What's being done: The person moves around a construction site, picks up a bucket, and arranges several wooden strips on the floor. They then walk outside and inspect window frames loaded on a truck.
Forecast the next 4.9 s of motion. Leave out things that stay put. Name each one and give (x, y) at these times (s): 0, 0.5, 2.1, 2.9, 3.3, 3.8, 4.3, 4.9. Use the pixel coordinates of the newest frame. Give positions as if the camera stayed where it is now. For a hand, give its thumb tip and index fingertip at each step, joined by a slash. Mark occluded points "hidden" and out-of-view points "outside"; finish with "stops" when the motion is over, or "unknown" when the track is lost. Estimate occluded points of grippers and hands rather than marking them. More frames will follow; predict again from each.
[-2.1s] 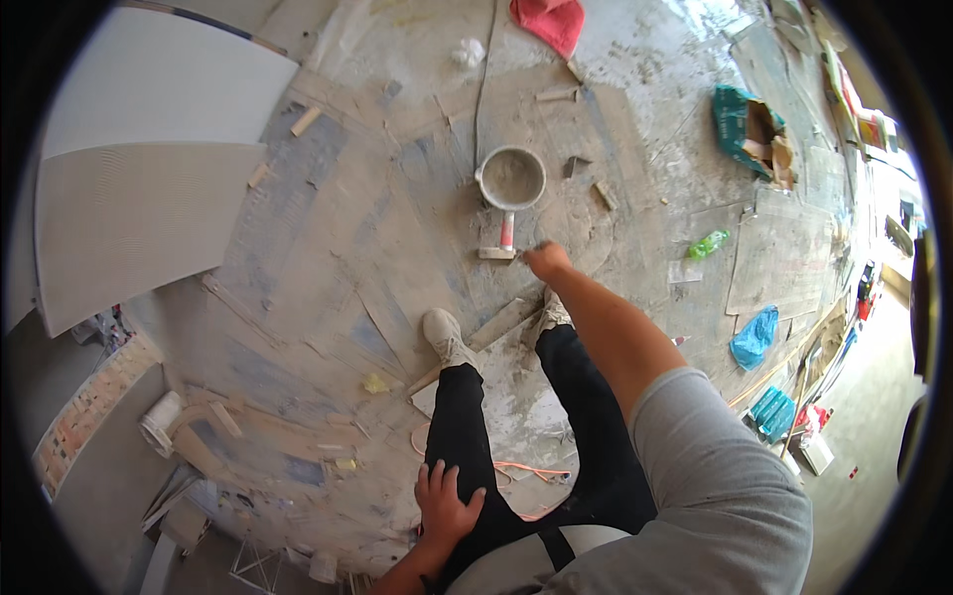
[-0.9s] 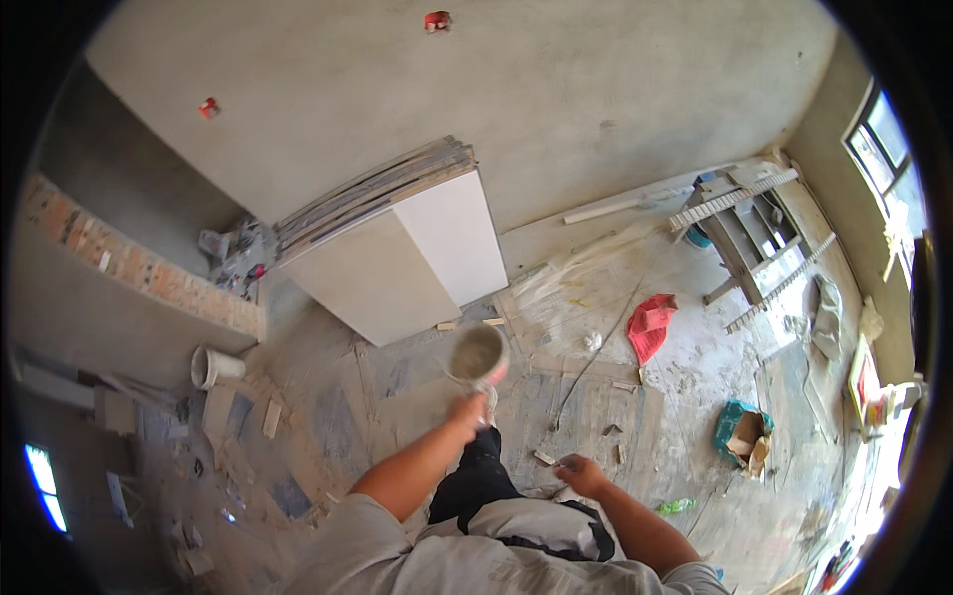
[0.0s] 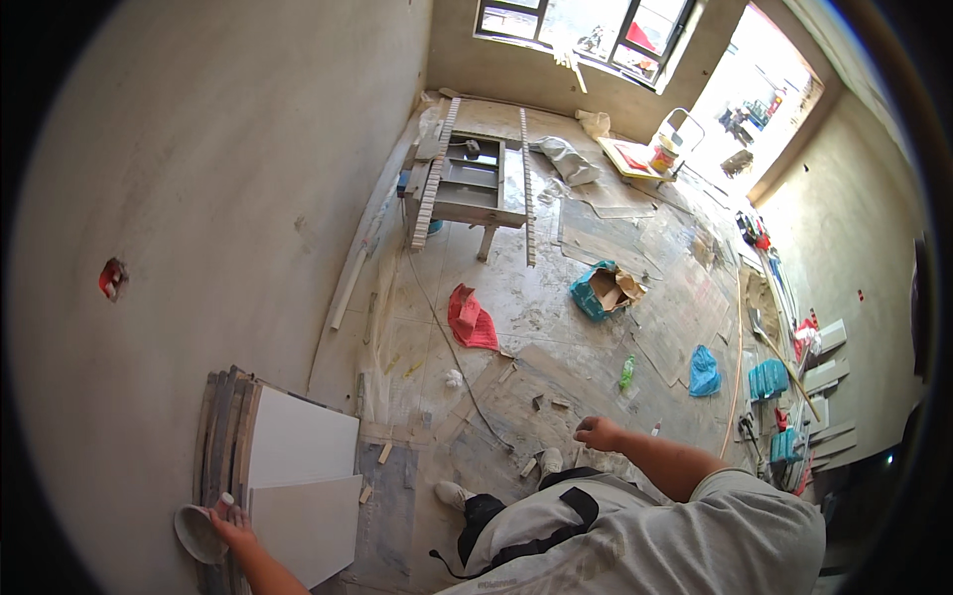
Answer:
red mortar-stained plastic scoop: (201, 533) hidden hidden (211, 565) stops
grey power cord with plug: (451, 357) (451, 357) (451, 357) (451, 357) (451, 357) (435, 363) (434, 340) (402, 365)
left hand: (207, 508)/(219, 509) (337, 434)/(331, 437) (339, 471)/(336, 475) (384, 534)/(379, 531) outside outside (489, 515)/(450, 489) (359, 409)/(353, 406)
right hand: (576, 437)/(579, 436) (551, 432)/(554, 436) (596, 496)/(594, 501) (577, 502)/(584, 501) (505, 475)/(507, 476) (483, 498)/(489, 493) (515, 486)/(511, 483) (505, 367)/(504, 365)

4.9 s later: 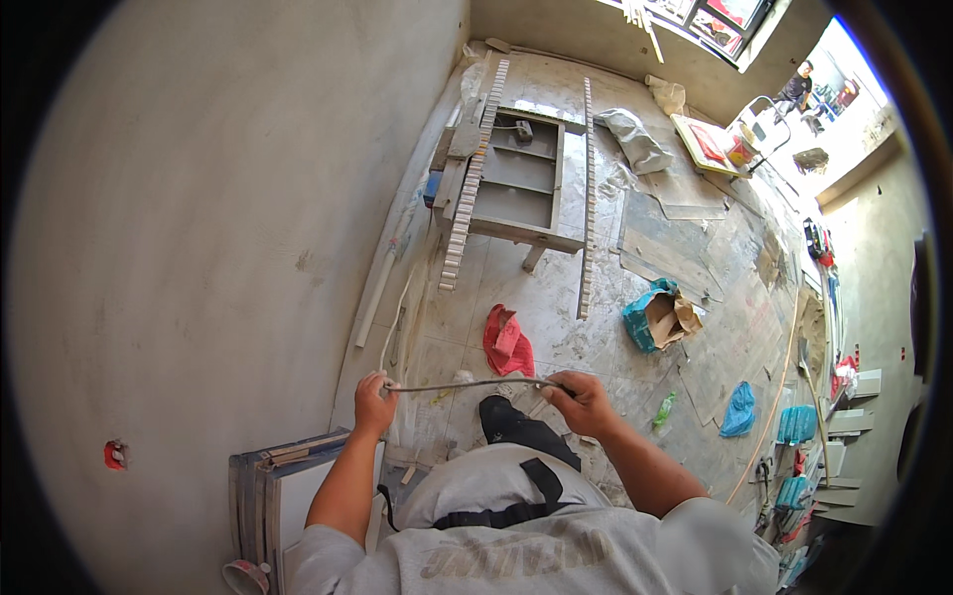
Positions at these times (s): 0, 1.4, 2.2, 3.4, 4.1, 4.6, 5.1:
grey power cord with plug: (439, 387) (531, 186) (549, 194) hidden (518, 200) stops
left hand: (396, 388)/(391, 384) (452, 249)/(448, 260) (451, 286)/(439, 280) (541, 352)/(505, 372) (477, 305)/(471, 298) (412, 308)/(404, 310) (409, 326)/(405, 334)
right hand: (547, 396)/(547, 390) (608, 331)/(609, 330) (583, 341)/(592, 342) (423, 594)/(406, 586) (416, 500)/(414, 499) (541, 540)/(535, 540) (598, 458)/(595, 461)

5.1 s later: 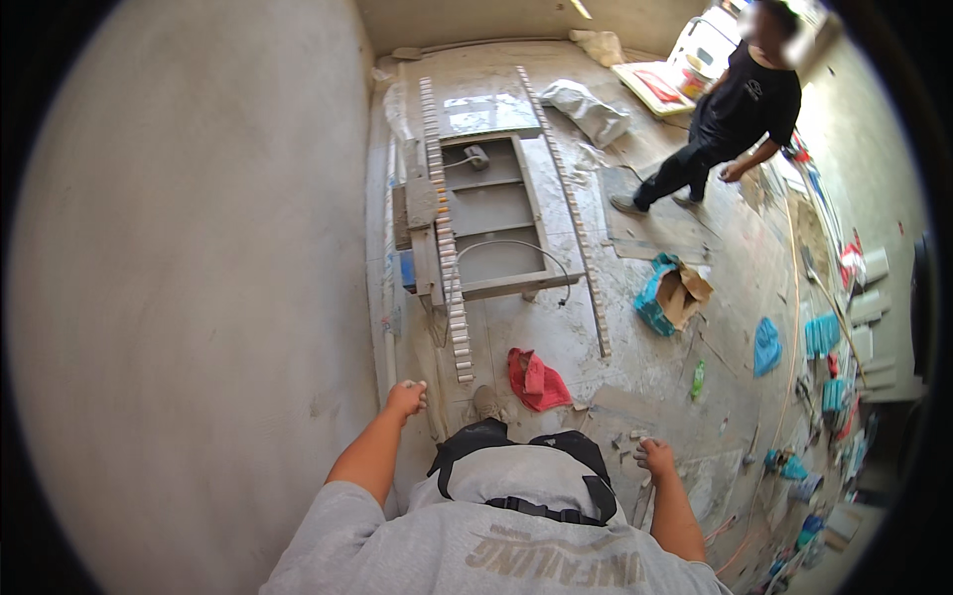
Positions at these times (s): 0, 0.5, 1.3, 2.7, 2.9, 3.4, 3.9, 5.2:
left hand: (423, 383)/(422, 391) (299, 310)/(316, 312) (432, 339)/(438, 347) (453, 377)/(451, 373) (445, 373)/(444, 371) (441, 369)/(441, 367) (433, 382)/(441, 369) (420, 354)/(431, 333)
right hand: (643, 440)/(640, 441) (641, 367)/(639, 369) (608, 387)/(621, 378) (608, 367)/(614, 375) (605, 366)/(611, 374) (602, 366)/(608, 370) (607, 361)/(614, 368) (611, 369)/(616, 373)

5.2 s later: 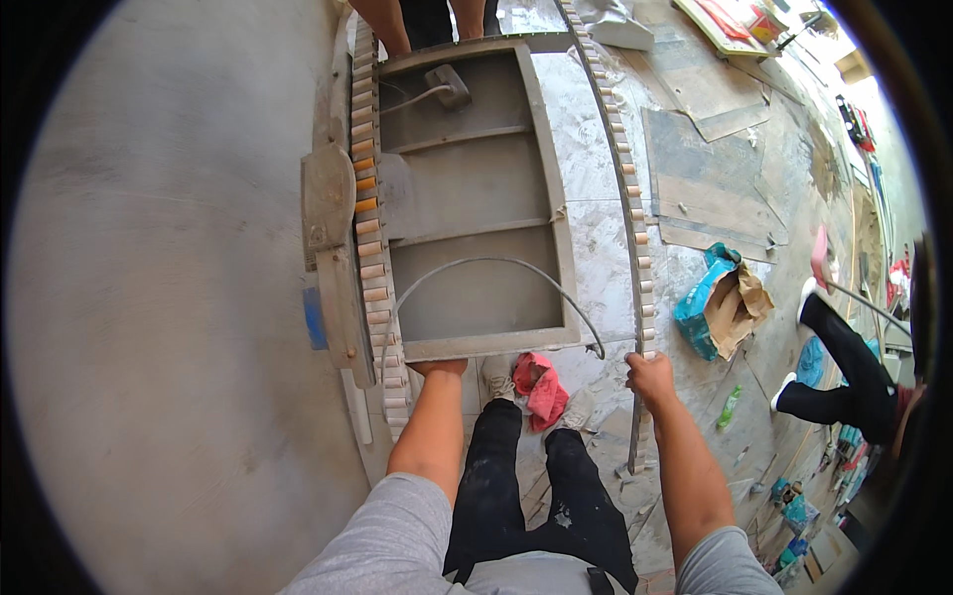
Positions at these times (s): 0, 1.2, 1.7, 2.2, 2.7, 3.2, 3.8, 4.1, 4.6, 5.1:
grey power cord with plug: (479, 259) (501, 377) (487, 447) (497, 499) (502, 485) (531, 478) (532, 515) (509, 481) (493, 537) (496, 541)
tile cutting table with roller rails: (468, 190) (494, 240) (512, 276) (546, 318) (562, 309) (573, 308) (589, 354) (579, 328) (553, 386) (537, 407)
left hand: (408, 330)/(421, 304) (420, 366)/(433, 341) (432, 406)/(441, 385) (465, 436)/(475, 414) (477, 432)/(486, 409) (499, 434)/(504, 417) (500, 456)/(510, 432) (491, 449)/(505, 426) (469, 475)/(483, 455) (463, 490)/(477, 472)
right hand: (630, 360)/(635, 366) (642, 404)/(646, 413) (661, 447)/(661, 456) (683, 483)/(683, 490) (702, 471)/(703, 478) (709, 474)/(708, 479) (707, 498)/(707, 506) (695, 511)/(696, 516) (668, 536)/(668, 542) (645, 542)/(645, 547)

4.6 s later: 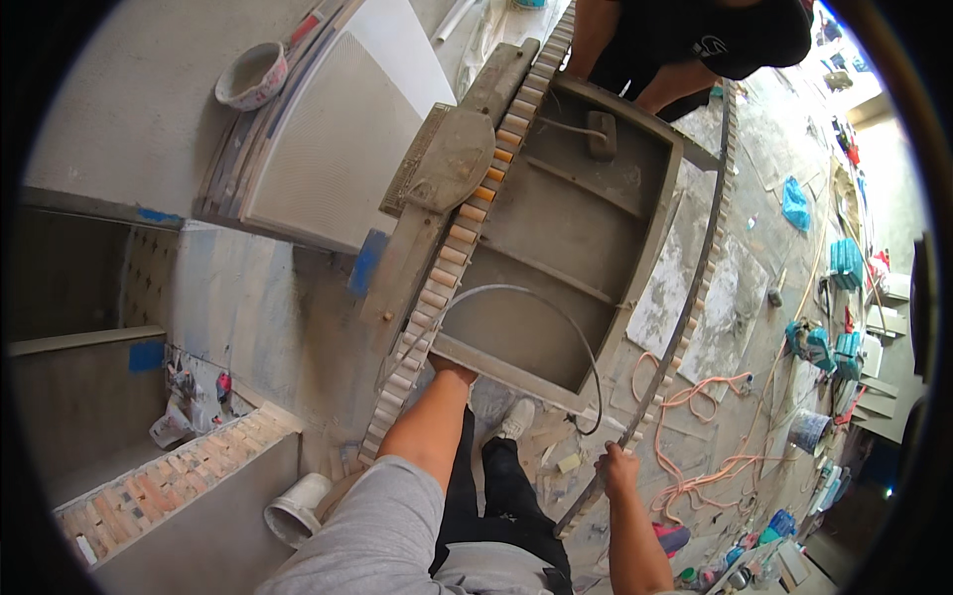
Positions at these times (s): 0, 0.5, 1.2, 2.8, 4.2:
grey power cord with plug: (511, 287) (500, 314) (495, 329) (569, 361) (569, 361)
tile cutting table with roller rails: (554, 235) (533, 251) (528, 270) (498, 241) (498, 241)
left hand: (439, 325)/(457, 311) (426, 344)/(443, 332) (427, 354)/(443, 343) (404, 425)/(394, 430) (523, 405)/(499, 422)
right hand: (609, 442)/(608, 449) (583, 449)/(582, 456) (577, 452)/(576, 457) (583, 509)/(590, 513) (701, 491)/(699, 487)

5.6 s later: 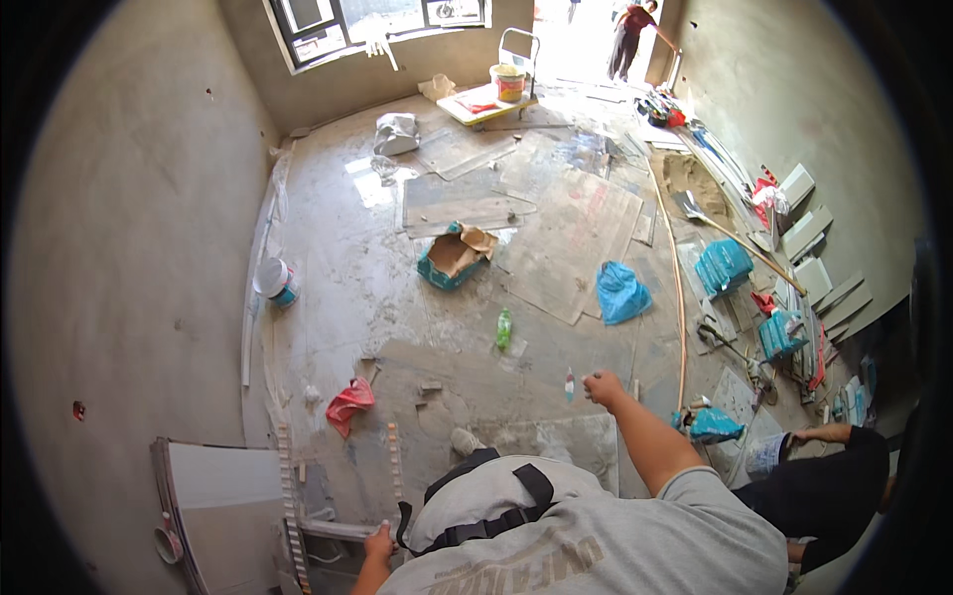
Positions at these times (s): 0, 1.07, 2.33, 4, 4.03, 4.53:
left hand: (389, 516)/(390, 528) (334, 345)/(339, 359) (322, 217)/(322, 228) (386, 173)/(396, 181) (386, 167)/(396, 177) (391, 220)/(403, 220)
right hand: (584, 380)/(586, 387) (503, 233)/(506, 239) (490, 180)/(495, 182) (453, 96)/(454, 95) (453, 95)/(454, 94) (402, 120)/(404, 121)

